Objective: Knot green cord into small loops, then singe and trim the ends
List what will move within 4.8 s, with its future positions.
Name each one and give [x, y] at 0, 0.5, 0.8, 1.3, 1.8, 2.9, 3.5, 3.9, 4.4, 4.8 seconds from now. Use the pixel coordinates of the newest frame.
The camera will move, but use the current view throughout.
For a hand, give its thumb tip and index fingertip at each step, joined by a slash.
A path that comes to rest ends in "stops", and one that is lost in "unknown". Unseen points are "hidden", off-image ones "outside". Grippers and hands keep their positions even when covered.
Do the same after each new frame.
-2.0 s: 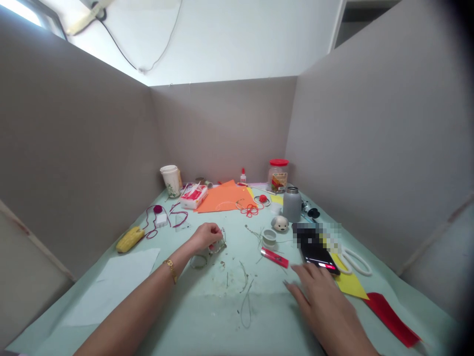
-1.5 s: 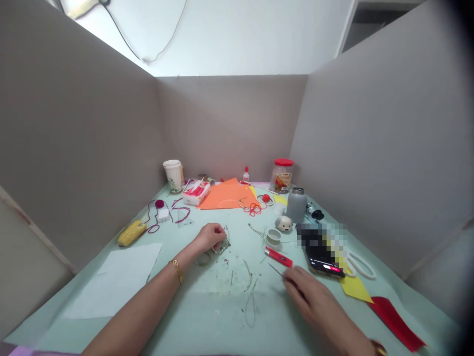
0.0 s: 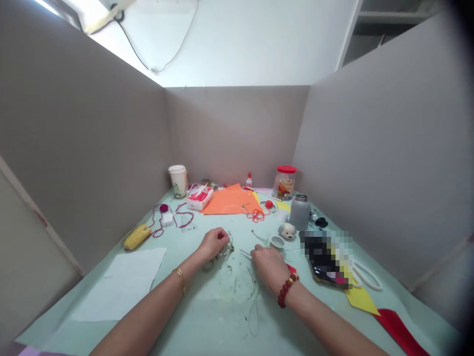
black-handled scissors: [250, 257] [256, 267] [252, 263] [260, 288] [262, 286] [265, 284] [266, 282] [273, 279] [280, 278] [281, 278]
knotted green cord with beads: [227, 248] [230, 245] [232, 245] [239, 248] [243, 249] [241, 248] [244, 252] [242, 250] [230, 242] [219, 231]
left hand: [229, 240]/[227, 240] [235, 235]/[229, 239] [237, 233]/[230, 238] [241, 237]/[235, 243] [242, 238]/[238, 244] [248, 251]/[239, 244] [252, 257]/[245, 248] [250, 254]/[242, 244] [237, 244]/[233, 237] [228, 234]/[224, 228]
right hand: [262, 259]/[256, 264] [264, 269]/[262, 274] [257, 266]/[252, 274] [251, 269]/[250, 278] [256, 271]/[254, 281] [260, 266]/[259, 275] [260, 264]/[260, 274] [264, 261]/[264, 268] [269, 261]/[266, 265] [271, 261]/[268, 266]

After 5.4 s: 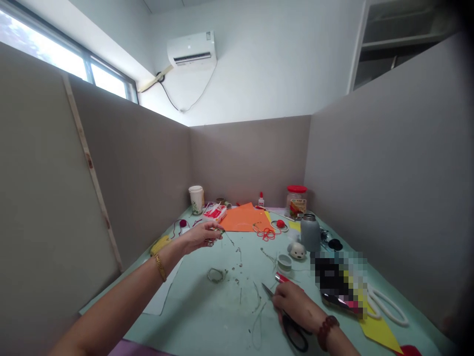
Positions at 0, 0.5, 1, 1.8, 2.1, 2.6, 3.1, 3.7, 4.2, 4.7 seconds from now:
black-handled scissors: [282, 313] [279, 302] [273, 291] [267, 327] stops
knotted green cord with beads: [221, 232] [213, 218] [227, 242] [247, 262] [247, 268] stops
left hand: [223, 234]/[223, 229] [216, 219]/[215, 215] [229, 236]/[226, 233] [236, 248]/[235, 254] [236, 251]/[242, 251] [245, 265]/[244, 267] [239, 267]/[243, 271] [242, 265]/[242, 270] stops
right hand: [278, 303]/[281, 309] [286, 300]/[286, 307] [283, 295]/[276, 294] [251, 263]/[252, 271] [248, 266]/[250, 275] [250, 269]/[254, 279] [251, 270]/[253, 280] [248, 276]/[253, 283] [246, 275]/[251, 281] [247, 269]/[249, 280]

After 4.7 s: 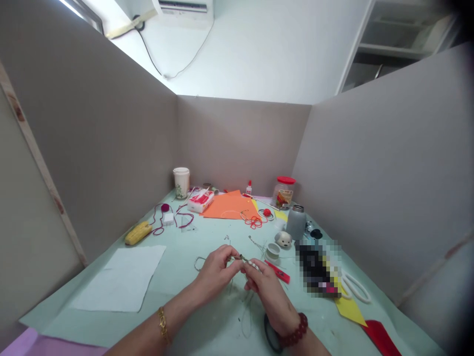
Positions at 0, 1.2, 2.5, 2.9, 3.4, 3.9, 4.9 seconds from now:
black-handled scissors: [270, 328] [270, 328] [270, 328] [270, 328] [271, 304] [256, 279] [247, 277]
knotted green cord with beads: [243, 260] [240, 257] [244, 252] [237, 258] [235, 254] [236, 254] [239, 261]
left hand: [239, 260]/[239, 265] [232, 262]/[236, 249] [239, 259]/[245, 260] [237, 252]/[239, 258] [234, 255]/[236, 261] [232, 255]/[234, 261] [229, 260]/[232, 265]
right hand: [243, 261]/[244, 272] [246, 258]/[241, 265] [246, 240]/[246, 258] [254, 258]/[261, 272] [283, 328]/[273, 312] [266, 296]/[252, 269] [253, 288]/[241, 271]

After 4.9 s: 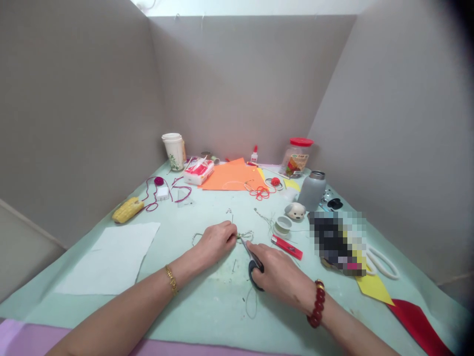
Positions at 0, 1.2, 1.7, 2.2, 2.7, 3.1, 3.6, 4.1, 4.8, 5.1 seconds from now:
black-handled scissors: [253, 260] [250, 260] [252, 261] [266, 270] [297, 271] [305, 300] [274, 302] [273, 303] [267, 303] [265, 297]
knotted green cord with beads: [243, 237] [240, 236] [244, 235] [238, 228] [236, 221] [237, 229] [237, 237] stops
left hand: [231, 236]/[234, 241] [230, 237]/[238, 240] [232, 239]/[236, 246] [231, 232]/[235, 233] [240, 224]/[236, 223] [239, 234]/[237, 235] [245, 243]/[243, 235] [243, 245]/[238, 242] stops
right hand: [260, 267]/[245, 248] [258, 268]/[245, 254] [258, 268]/[247, 258] [272, 277]/[256, 256] [270, 253]/[266, 242] [270, 269]/[264, 243] [268, 272]/[260, 248] [266, 271]/[259, 249] [262, 275]/[257, 255] [263, 275]/[257, 257]

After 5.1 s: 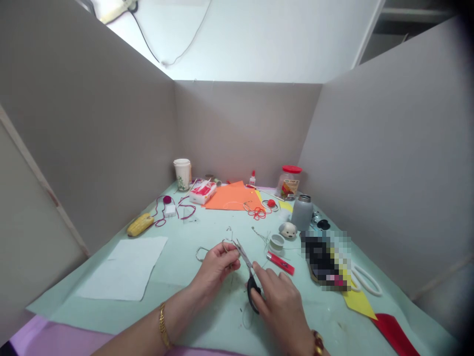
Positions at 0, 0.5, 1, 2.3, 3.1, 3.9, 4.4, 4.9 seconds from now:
left hand: [240, 251]/[236, 252] [243, 256]/[237, 257] [241, 254]/[237, 256] [239, 256]/[237, 258] [239, 260]/[238, 261] [239, 261]/[241, 261] [240, 258]/[236, 259] [241, 253]/[238, 263]
right hand: [257, 282]/[252, 266] [255, 282]/[250, 263] [258, 283]/[252, 266] [255, 282]/[249, 263] [246, 286]/[247, 266] [248, 285]/[248, 268] [250, 285]/[249, 272] [247, 285]/[245, 276]

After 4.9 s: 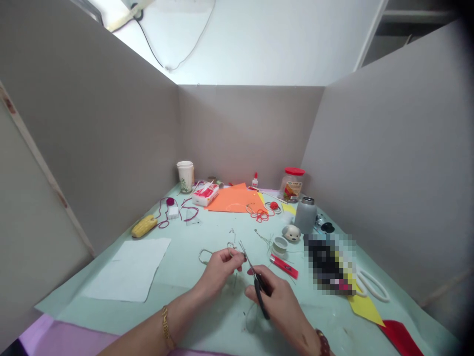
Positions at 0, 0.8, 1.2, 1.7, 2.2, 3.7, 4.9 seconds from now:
knotted green cord with beads: [237, 254] [235, 253] [235, 252] [234, 255] [235, 257] [234, 256] [227, 237]
left hand: [244, 256]/[241, 265] [244, 262]/[238, 265] [244, 261]/[237, 265] [245, 266]/[238, 268] [247, 267]/[239, 270] [245, 267]/[239, 270] [233, 246]/[227, 251]
right hand: [250, 288]/[248, 279] [247, 291]/[248, 273] [249, 288]/[250, 276] [247, 293]/[252, 286] [249, 293]/[255, 290] [248, 291]/[254, 283] [261, 269]/[257, 278]

